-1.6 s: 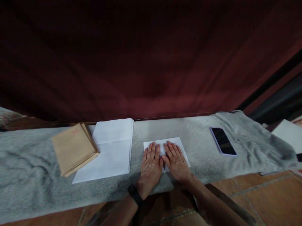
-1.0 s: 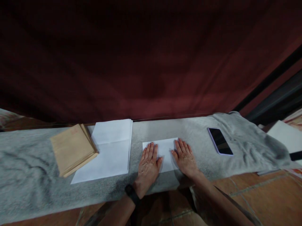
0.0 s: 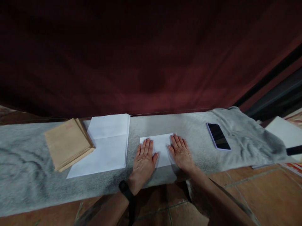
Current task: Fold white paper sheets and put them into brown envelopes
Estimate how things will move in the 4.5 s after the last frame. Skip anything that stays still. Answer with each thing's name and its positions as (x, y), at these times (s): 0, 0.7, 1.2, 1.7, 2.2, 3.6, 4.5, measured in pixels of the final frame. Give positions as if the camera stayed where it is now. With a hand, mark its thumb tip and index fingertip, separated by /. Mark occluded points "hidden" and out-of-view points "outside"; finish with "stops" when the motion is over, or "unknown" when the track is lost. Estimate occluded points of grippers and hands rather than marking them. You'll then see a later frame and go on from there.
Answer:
left hand: (156, 153)/(152, 142) (157, 153)/(155, 141) (160, 153)/(158, 142) (161, 154)/(160, 142) (159, 154)/(159, 143) (171, 170)/(171, 160) (166, 169)/(165, 158)
right hand: (170, 147)/(172, 137) (169, 148)/(170, 138) (167, 151)/(165, 139) (172, 148)/(172, 138) (178, 143)/(177, 140) (166, 149)/(161, 144) (168, 151)/(161, 145)

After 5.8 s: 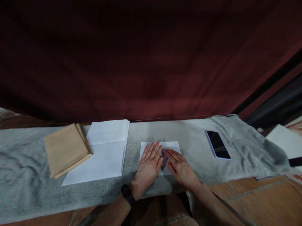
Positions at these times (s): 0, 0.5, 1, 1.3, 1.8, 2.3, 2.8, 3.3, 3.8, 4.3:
left hand: (161, 159)/(162, 148) (158, 158)/(158, 147) (157, 158)/(157, 146) (155, 158)/(157, 147) (156, 158)/(155, 147) (160, 162)/(161, 150) (163, 164)/(163, 152) (164, 165)/(163, 153) (156, 160)/(153, 147) (156, 159)/(151, 147)
right hand: (168, 164)/(163, 153) (167, 163)/(166, 151) (162, 155)/(162, 144) (160, 155)/(160, 145) (162, 155)/(161, 146) (165, 157)/(163, 147) (162, 159)/(160, 148) (163, 154)/(161, 146) (165, 154)/(164, 145) (169, 152)/(172, 141)

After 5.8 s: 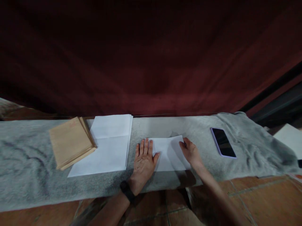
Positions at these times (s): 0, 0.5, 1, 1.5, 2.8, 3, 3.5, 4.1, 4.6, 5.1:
folded white paper sheet: (165, 154) (165, 153) (165, 153) (164, 153) (165, 154) (164, 153) (170, 145) (163, 148) (162, 151) (162, 155)
left hand: (157, 153)/(152, 142) (172, 166)/(169, 151) (172, 166)/(168, 151) (165, 161)/(164, 148) (151, 147)/(147, 139) (151, 145)/(150, 140) (154, 143)/(152, 136) (151, 151)/(149, 142) (147, 157)/(150, 150) (152, 162)/(156, 162)
right hand: (181, 143)/(180, 144) (181, 142)/(181, 137) (169, 154)/(166, 143) (171, 153)/(171, 141) (158, 173)/(160, 152) (160, 169)/(160, 149) (182, 140)/(177, 140) (179, 153)/(172, 143) (173, 157)/(167, 150) (172, 166)/(169, 162)

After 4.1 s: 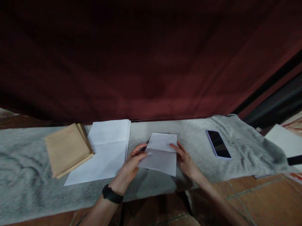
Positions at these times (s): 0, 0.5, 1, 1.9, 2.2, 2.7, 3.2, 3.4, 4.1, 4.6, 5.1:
folded white paper sheet: (161, 151) (160, 155) (161, 158) (161, 153) (161, 158) (161, 167) (161, 156) (161, 155) (164, 149) (160, 153) (160, 147)
left hand: (149, 155)/(147, 146) (145, 161)/(148, 153) (150, 166)/(154, 166) (150, 154)/(150, 158) (148, 169)/(153, 168) (147, 183)/(154, 177) (150, 158)/(149, 163) (151, 155)/(149, 162) (142, 165)/(153, 162) (150, 165)/(150, 165) (149, 149)/(147, 152)
right hand: (176, 156)/(170, 146) (172, 161)/(165, 154) (171, 169)/(167, 165) (174, 153)/(172, 154) (176, 163)/(173, 163) (179, 182)/(170, 177) (171, 158)/(171, 161) (171, 156)/(174, 161) (180, 158)/(175, 159) (171, 164)/(167, 161) (171, 150)/(173, 153)

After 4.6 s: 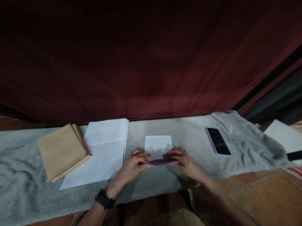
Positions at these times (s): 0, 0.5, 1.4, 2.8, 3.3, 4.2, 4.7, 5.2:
folded white paper sheet: (159, 153) (159, 146) stops
left hand: (149, 165)/(150, 165) (148, 149)/(146, 151) (148, 144)/(145, 146) (160, 151)/(158, 141) (160, 152)/(158, 141) (159, 152)/(156, 140) (154, 151)/(147, 139) (155, 151)/(148, 139)
right hand: (170, 163)/(167, 160) (171, 149)/(172, 152) (169, 146)/(171, 138) (165, 150)/(163, 141) (170, 149)/(169, 140) (165, 154)/(165, 142) (168, 154)/(169, 142) (167, 152)/(169, 143)

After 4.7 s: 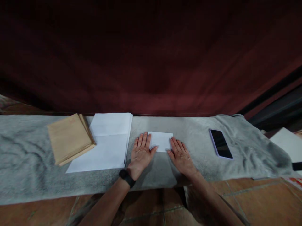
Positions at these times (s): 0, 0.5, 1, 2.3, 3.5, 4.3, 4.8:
folded white paper sheet: (159, 142) (160, 143) (160, 142) (161, 135) (162, 146) stops
left hand: (155, 147)/(150, 135) (156, 147)/(150, 135) (150, 144)/(150, 133) (148, 133)/(148, 134) (158, 151)/(159, 141) (160, 155)/(156, 140) (158, 154)/(153, 140)
right hand: (169, 152)/(171, 140) (168, 150)/(171, 141) (166, 149)/(169, 140) (171, 143)/(167, 135) (171, 145)/(169, 140) (167, 150)/(171, 138) (170, 148)/(174, 137)

